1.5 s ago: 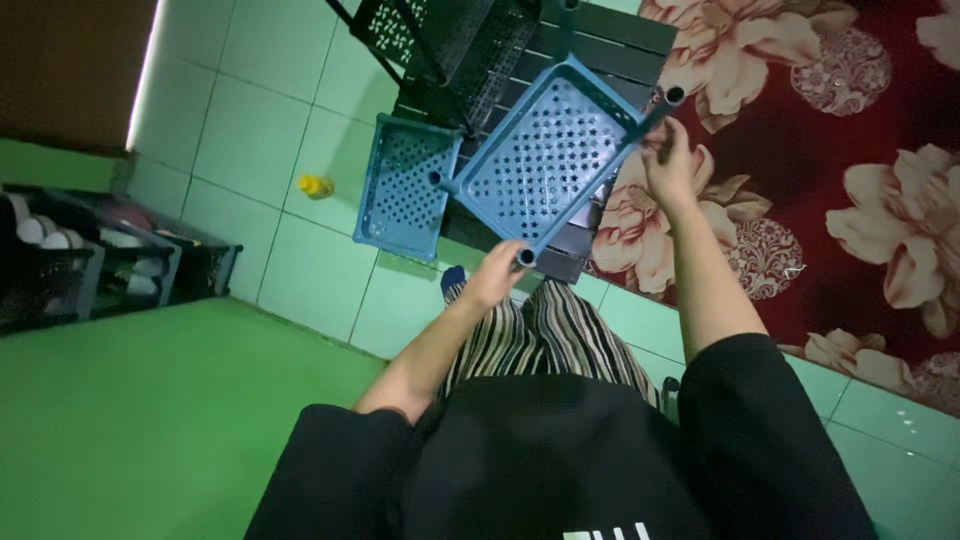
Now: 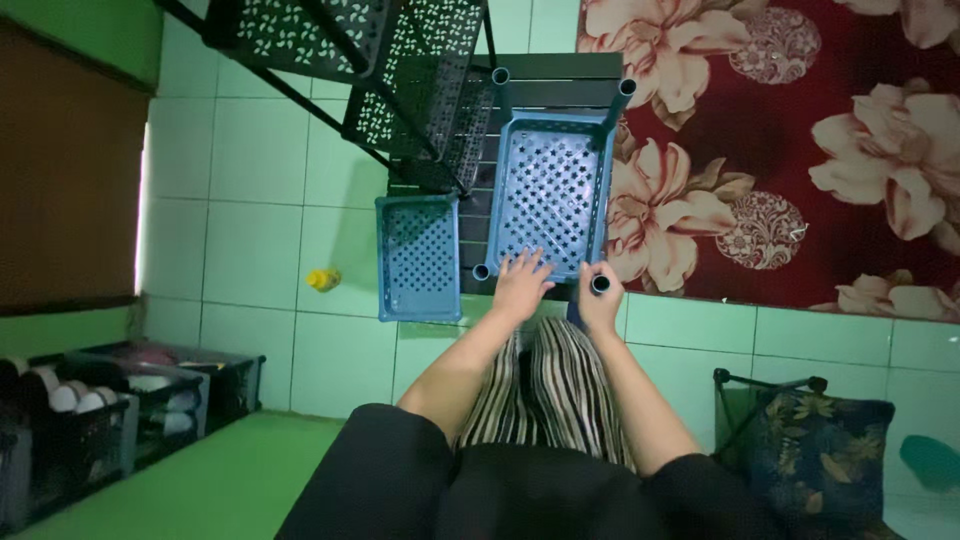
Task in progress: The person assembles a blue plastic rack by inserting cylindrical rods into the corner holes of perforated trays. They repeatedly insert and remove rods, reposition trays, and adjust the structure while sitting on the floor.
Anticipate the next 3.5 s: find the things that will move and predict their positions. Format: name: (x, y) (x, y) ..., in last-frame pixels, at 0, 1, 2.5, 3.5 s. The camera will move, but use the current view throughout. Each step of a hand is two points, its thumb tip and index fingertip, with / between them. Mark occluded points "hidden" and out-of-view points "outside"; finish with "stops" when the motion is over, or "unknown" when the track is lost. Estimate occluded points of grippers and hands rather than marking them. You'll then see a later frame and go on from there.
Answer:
left hand: (550, 287)/(552, 265) (552, 286)/(552, 268) (515, 267)/(498, 263) (507, 257)/(496, 270)
right hand: (584, 264)/(589, 276) (588, 260)/(592, 276) (583, 282)/(608, 261) (581, 283)/(600, 276)

